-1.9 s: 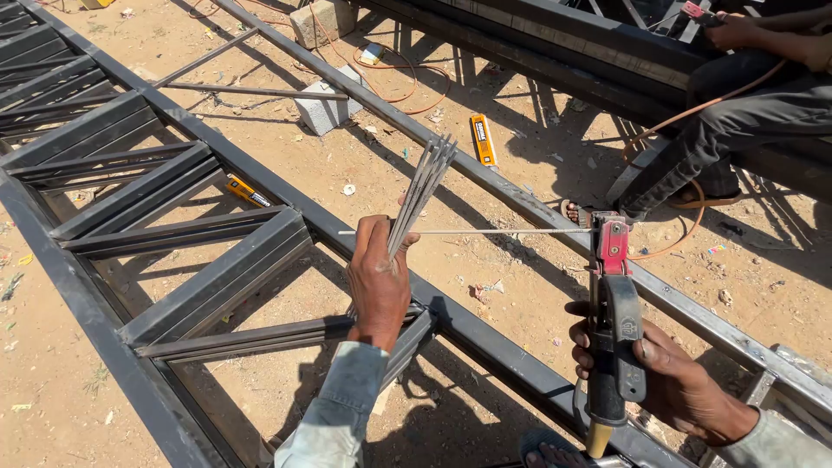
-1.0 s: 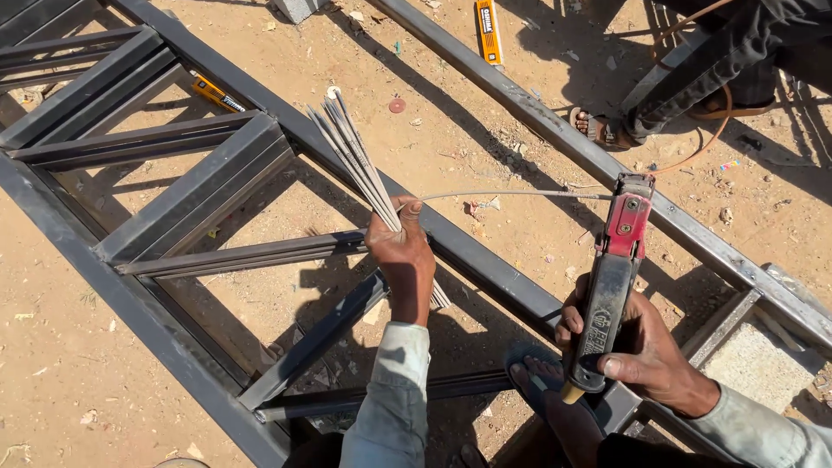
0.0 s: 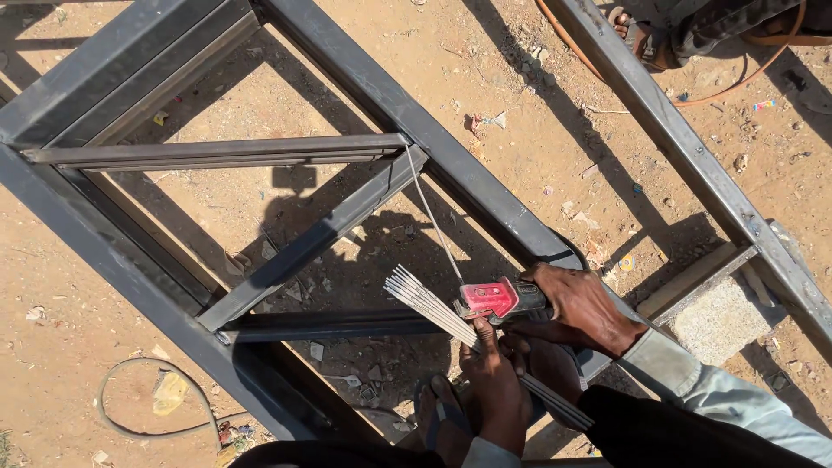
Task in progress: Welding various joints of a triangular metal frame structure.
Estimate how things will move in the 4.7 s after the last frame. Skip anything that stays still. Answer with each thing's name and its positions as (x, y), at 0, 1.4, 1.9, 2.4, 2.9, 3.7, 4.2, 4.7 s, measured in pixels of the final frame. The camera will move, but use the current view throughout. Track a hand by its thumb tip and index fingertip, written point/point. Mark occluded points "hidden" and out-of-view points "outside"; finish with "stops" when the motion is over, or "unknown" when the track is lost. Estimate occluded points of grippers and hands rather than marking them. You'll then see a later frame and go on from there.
red and black electrode holder: (512, 300) (502, 290) (503, 288) (502, 287) stops

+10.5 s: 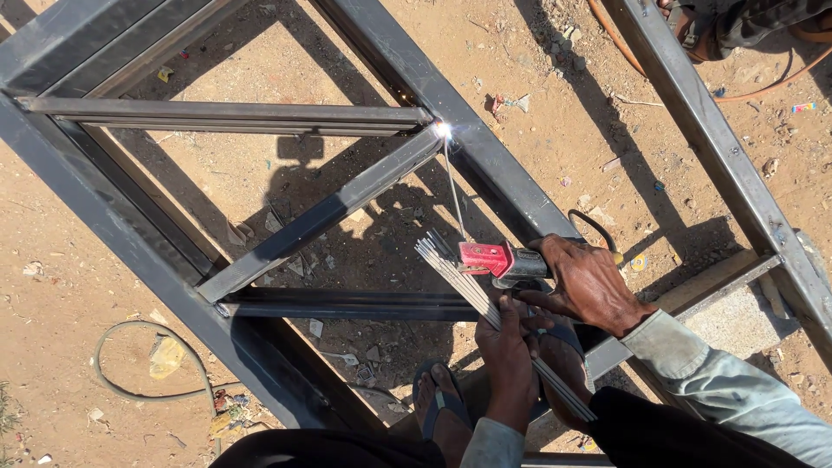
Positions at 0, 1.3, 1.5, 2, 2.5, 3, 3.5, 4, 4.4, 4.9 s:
red and black electrode holder: (512, 263) (511, 265) (511, 264) (511, 263) (509, 261) (509, 262) (508, 259) (528, 236) (599, 128) (488, 40)
bundle of welding rods: (499, 322) (499, 326) (500, 325) (500, 325) (498, 323) (497, 324) (495, 320) (482, 342) (355, 411) outside
single welding rod: (454, 190) (454, 193) (453, 192) (453, 191) (453, 190) (454, 193) (452, 191) (469, 163) (518, 34) (392, 27)
left hand: (505, 298)/(518, 303) (505, 302)/(517, 302) (505, 300)/(517, 300) (506, 299)/(518, 296) (503, 300)/(516, 300) (502, 299)/(515, 297) (502, 298)/(515, 296) (488, 316)/(496, 300) (270, 390)/(306, 381) outside
right hand: (522, 297)/(543, 255) (521, 300)/(540, 256) (522, 298)/(539, 253) (523, 297)/(540, 246) (521, 296)/(538, 247) (518, 295)/(535, 247) (519, 292)/(535, 244) (525, 294)/(556, 239) (632, 178)/(646, 86) (581, 50)/outside

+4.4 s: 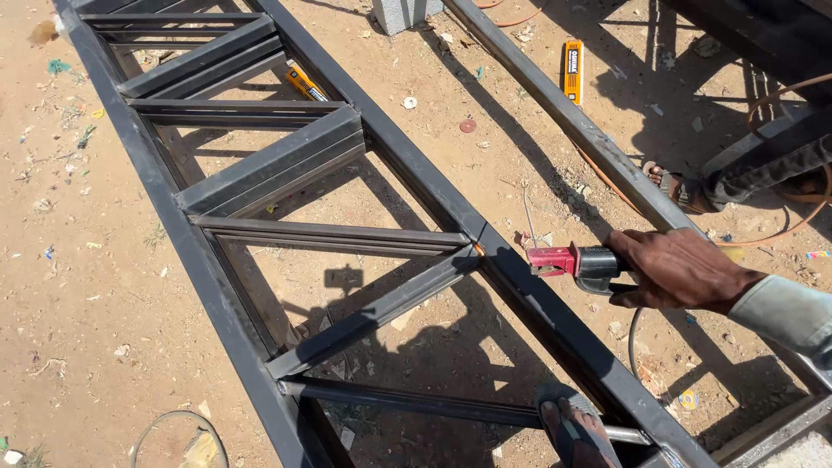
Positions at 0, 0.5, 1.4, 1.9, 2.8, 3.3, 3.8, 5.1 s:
red and black electrode holder: (585, 266) (515, 220) (431, 332) (392, 291) (411, 357) (440, 324) (432, 354) (421, 370)
bundle of welding rods: (413, 456) outside outside outside outside outside (360, 456) (410, 466)
single welding rod: (529, 216) (459, 212) (370, 294) (319, 270) (353, 309) (383, 277) (365, 313) (361, 335)
left hand: (349, 436)/(376, 435) outside/(256, 454) outside/(383, 453) (397, 461)/(401, 442) outside (330, 441)/(347, 447) (375, 437)/(382, 435) (423, 450)/(412, 430)
right hand: (612, 298)/(610, 244) (570, 226)/(516, 195) (419, 352)/(424, 339) (390, 321)/(387, 271) (393, 407)/(404, 372) (425, 359)/(431, 332) (421, 392)/(425, 355) (408, 417)/(414, 379)

